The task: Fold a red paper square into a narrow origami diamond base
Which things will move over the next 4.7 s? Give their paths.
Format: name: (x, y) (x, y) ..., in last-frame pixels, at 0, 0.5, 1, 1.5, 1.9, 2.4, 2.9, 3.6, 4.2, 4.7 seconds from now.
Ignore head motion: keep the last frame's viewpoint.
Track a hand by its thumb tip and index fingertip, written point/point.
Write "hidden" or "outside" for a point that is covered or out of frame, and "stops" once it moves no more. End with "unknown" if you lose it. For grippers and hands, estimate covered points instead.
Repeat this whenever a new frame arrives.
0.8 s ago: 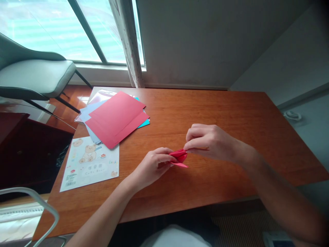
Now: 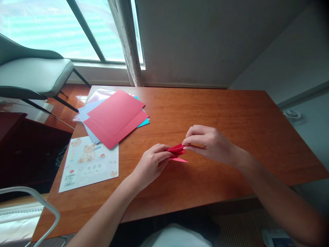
left hand: (170, 156)/(178, 156) (169, 155)/(179, 151) (170, 157)/(178, 154) (169, 157)/(176, 156) (170, 158)/(178, 158) (173, 159)/(178, 160) (174, 164)/(180, 163) stops
right hand: (186, 147)/(183, 150) (183, 145)/(182, 148) (186, 145)/(189, 153) (193, 145)/(192, 151) (187, 141)/(185, 142) (183, 144)/(181, 142) (182, 150)/(178, 146) (179, 147)/(177, 147) (178, 145)/(177, 147) (186, 139)/(181, 140)

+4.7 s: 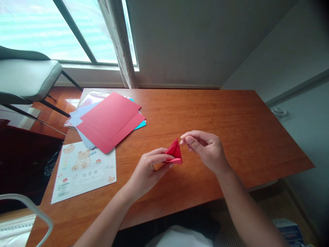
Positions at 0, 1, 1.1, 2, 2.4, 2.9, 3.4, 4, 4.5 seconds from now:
folded red origami paper: (175, 152) (178, 163) (179, 162) (168, 174) (171, 173) (173, 169) (173, 166) (174, 165) (175, 152)
left hand: (174, 162)/(178, 164) (177, 175)/(181, 175) (177, 174)/(180, 175) (157, 180)/(156, 181) (159, 179)/(159, 179) (163, 178)/(162, 177) (163, 175)/(164, 173) (167, 174)/(170, 170) (175, 164)/(178, 163)
right hand: (184, 140)/(179, 140) (184, 152)/(180, 153) (183, 151)/(180, 152) (178, 156)/(174, 157) (182, 151)/(180, 155) (178, 150)/(176, 151) (178, 149)/(175, 149) (177, 142)/(174, 148) (182, 142)/(179, 142)

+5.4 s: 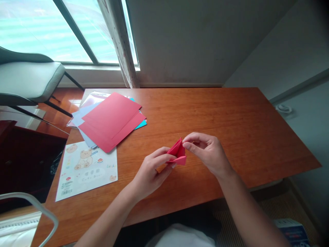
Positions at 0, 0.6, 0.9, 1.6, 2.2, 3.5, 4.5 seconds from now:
left hand: (174, 164)/(180, 165) (170, 161)/(175, 159) (171, 163)/(177, 162) (172, 163)/(179, 162) (174, 162)/(180, 162) (171, 160)/(175, 160) (166, 162)/(172, 158)
right hand: (183, 146)/(183, 145) (184, 147)/(186, 150) (184, 149)/(189, 153) (184, 149)/(183, 145) (183, 150)/(182, 148) (185, 142)/(180, 137) (184, 157)/(181, 158)

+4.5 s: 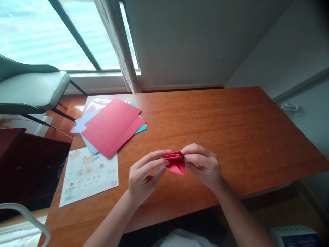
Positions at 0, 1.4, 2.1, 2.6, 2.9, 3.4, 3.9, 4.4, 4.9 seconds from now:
folded red origami paper: (175, 162) (176, 155) (180, 155) (180, 153) (178, 154) (177, 155) (170, 149) stops
left hand: (166, 167)/(171, 163) (169, 163)/(167, 153) (168, 163)/(171, 158) (168, 162)/(171, 156) (167, 161)/(170, 156) (169, 164)/(165, 150) (165, 155)/(163, 154) (173, 160)/(167, 160) (173, 158)/(170, 157)
right hand: (183, 161)/(179, 163) (171, 164)/(169, 160) (179, 161)/(175, 156) (180, 158)/(177, 155) (178, 161)/(173, 156) (177, 161)/(173, 156) (171, 154)/(175, 148) (165, 146)/(168, 151) (166, 142)/(166, 146)

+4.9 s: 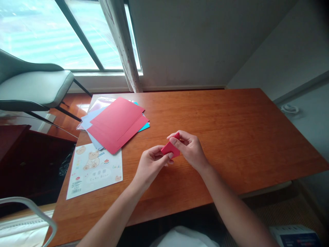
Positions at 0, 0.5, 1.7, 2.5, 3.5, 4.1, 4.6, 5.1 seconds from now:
folded red origami paper: (172, 147) (172, 149) (164, 142) (170, 145) (172, 148) (174, 151) (166, 143) (173, 151)
left hand: (176, 155)/(173, 154) (173, 151)/(174, 153) (172, 152)/(169, 150) (174, 152)/(173, 159) (168, 148)/(169, 158) (177, 155)/(174, 161) (165, 145)/(170, 152) (176, 154)/(174, 158)
right hand: (170, 139)/(170, 143) (171, 137)/(166, 142) (167, 144)/(168, 150) (166, 142)/(171, 151) (170, 138)/(171, 145) (174, 135)/(177, 148) (167, 141)/(172, 153) (171, 138)/(178, 150)

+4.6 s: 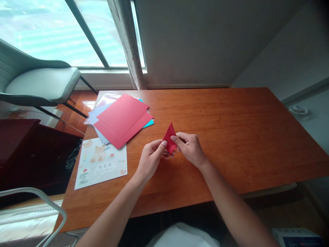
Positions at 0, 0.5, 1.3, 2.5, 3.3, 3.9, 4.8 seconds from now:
folded red origami paper: (170, 139) (177, 148) (168, 133) (164, 136) (166, 139) (168, 139) (173, 147)
left hand: (170, 141)/(174, 148) (180, 150)/(178, 154) (166, 138)/(167, 140) (170, 143)/(168, 140) (168, 145)/(168, 141) (170, 146)/(167, 138) (175, 149)/(172, 150)
right hand: (172, 137)/(176, 149) (175, 135)/(182, 147) (173, 137)/(174, 137) (171, 141)/(168, 141) (171, 142)/(172, 138) (170, 144)/(168, 140) (171, 142)/(171, 144)

